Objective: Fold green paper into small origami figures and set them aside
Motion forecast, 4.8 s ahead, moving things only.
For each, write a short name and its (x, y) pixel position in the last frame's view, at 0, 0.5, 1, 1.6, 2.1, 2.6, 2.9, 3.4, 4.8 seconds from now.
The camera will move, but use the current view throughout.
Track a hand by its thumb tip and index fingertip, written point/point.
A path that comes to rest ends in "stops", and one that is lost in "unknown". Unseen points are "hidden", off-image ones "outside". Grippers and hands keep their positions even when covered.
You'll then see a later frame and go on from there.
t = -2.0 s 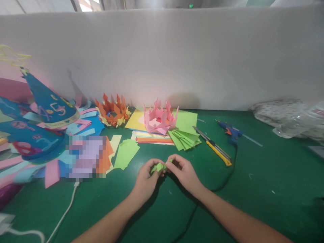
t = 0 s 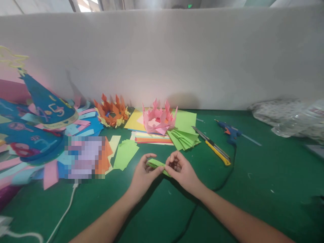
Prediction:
left hand: (164, 166)/(156, 156) (162, 163)/(151, 156) (165, 167)/(156, 159) (166, 170)/(163, 165) (165, 168)/(158, 161) (164, 170)/(155, 168) (164, 169)/(159, 165) (164, 168)/(161, 167) (162, 173)/(161, 167)
right hand: (164, 165)/(172, 164) (163, 168)/(168, 166) (165, 166)/(162, 164) (165, 166)/(165, 169) (165, 167)/(164, 164) (166, 166)/(165, 165) (167, 165)/(165, 165) (168, 164)/(165, 167) (164, 167)/(164, 168)

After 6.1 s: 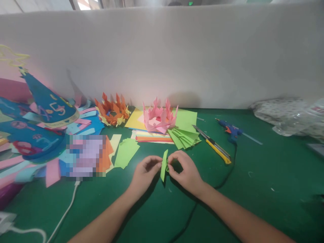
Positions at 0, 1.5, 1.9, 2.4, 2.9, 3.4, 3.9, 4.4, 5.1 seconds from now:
small green origami figure: (165, 165) (164, 167) (162, 170) (162, 171) (162, 171) (163, 171) (163, 174) (165, 166) (149, 150)
left hand: (163, 163)/(162, 160) (162, 168)/(162, 165) (159, 170)/(162, 171) (158, 169)/(160, 171) (160, 174)/(161, 173) (156, 170)/(159, 170) (157, 170)/(162, 169) (156, 163)/(157, 164) (145, 150)/(150, 151)
right hand: (172, 165)/(170, 164) (168, 166)/(162, 168) (168, 168)/(166, 169) (168, 168)/(166, 169) (167, 167)/(166, 169) (168, 168)/(167, 168) (167, 169)/(168, 170) (169, 161)/(167, 162) (202, 140)/(191, 134)

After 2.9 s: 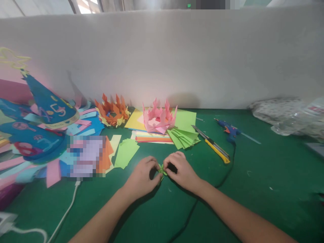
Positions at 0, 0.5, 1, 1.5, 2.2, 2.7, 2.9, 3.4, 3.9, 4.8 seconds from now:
small green origami figure: (162, 170) (162, 171) (163, 173) (164, 166) (149, 150) (149, 144) stops
green paper square: (184, 136) (184, 136) (184, 136) (184, 136) (184, 136) (181, 141) (166, 157) (165, 165) (159, 162) (164, 168)
left hand: (160, 174)/(160, 172) (156, 170)/(159, 170) (157, 170)/(162, 169) (155, 163)/(157, 163) (145, 150)/(150, 151) (153, 155)/(154, 152) (158, 158)/(157, 149) (163, 162)/(160, 154) (155, 156)/(155, 150) (167, 171)/(162, 158)
right hand: (167, 167)/(166, 169) (167, 168)/(166, 168) (167, 169)/(167, 170) (169, 161)/(167, 162) (201, 140)/(191, 134) (187, 146)/(183, 141) (175, 158)/(172, 158) (171, 159)/(167, 159) (172, 167)/(160, 161) (171, 164)/(176, 170)

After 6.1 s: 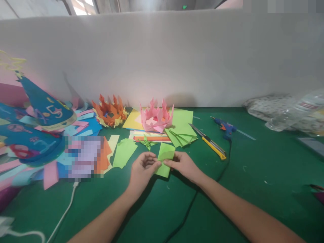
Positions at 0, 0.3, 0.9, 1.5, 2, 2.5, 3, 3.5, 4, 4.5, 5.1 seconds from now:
green paper square: (165, 160) (165, 160) (165, 161) (165, 167) (164, 163) (161, 166) stops
left hand: (161, 162)/(155, 158) (160, 161)/(152, 162) (160, 163)/(163, 160) (163, 169)/(164, 154) (160, 166)/(161, 150) (157, 167)/(161, 155) (156, 167)/(157, 158) (157, 166)/(157, 163) (157, 167)/(162, 165) (157, 167)/(162, 165) (157, 167)/(162, 169)
right hand: (163, 162)/(160, 158) (163, 161)/(160, 157) (166, 156)/(165, 159) (168, 151)/(171, 164) (164, 157)/(172, 167) (165, 161)/(163, 163) (163, 165)/(160, 165) (161, 169)/(157, 168) (165, 159)/(166, 161) (166, 177)/(170, 181) (164, 153)/(166, 158)

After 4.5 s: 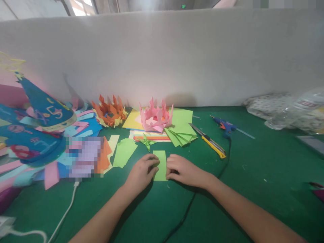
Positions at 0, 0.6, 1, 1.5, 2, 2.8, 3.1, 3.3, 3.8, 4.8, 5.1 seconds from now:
green paper square: (160, 165) (160, 166) (162, 165) (163, 164) (163, 165) (160, 157) (161, 157) (161, 155) (160, 153) stops
left hand: (157, 166)/(162, 164) (157, 167)/(162, 168) (166, 178)/(162, 168) (159, 174)/(158, 156) (163, 172)/(157, 151) (151, 160)/(157, 161) (158, 167)/(159, 165) (158, 164)/(158, 165) (154, 160)/(158, 158) (152, 159)/(152, 160) (153, 159)/(153, 160)
right hand: (166, 176)/(170, 180) (164, 152)/(166, 157) (164, 152)/(166, 157) (164, 178)/(168, 167) (171, 155)/(166, 148) (170, 165)/(169, 165) (170, 160)/(171, 163) (171, 158)/(173, 161) (170, 158)/(168, 160) (170, 154)/(169, 157) (170, 154)/(170, 156)

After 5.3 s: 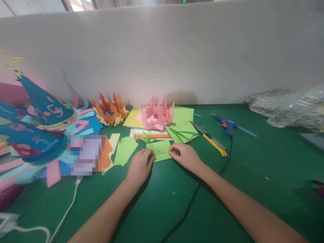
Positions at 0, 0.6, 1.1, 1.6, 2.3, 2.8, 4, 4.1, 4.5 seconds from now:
green paper square: (160, 151) (159, 151) (160, 150) (160, 150) (160, 150) (160, 151) (164, 159) stops
left hand: (153, 156)/(154, 159) (154, 155)/(156, 159) (154, 160)/(161, 158) (153, 170)/(164, 158) (150, 165)/(158, 165) (144, 161)/(152, 167) (159, 163)/(165, 162) stops
right hand: (171, 152)/(171, 155) (172, 152)/(171, 155) (172, 152)/(171, 155) (170, 152)/(170, 155) (176, 159)/(175, 162) (176, 158)/(174, 161) (168, 154)/(163, 153) (167, 156)/(163, 155) (169, 158)/(165, 157)

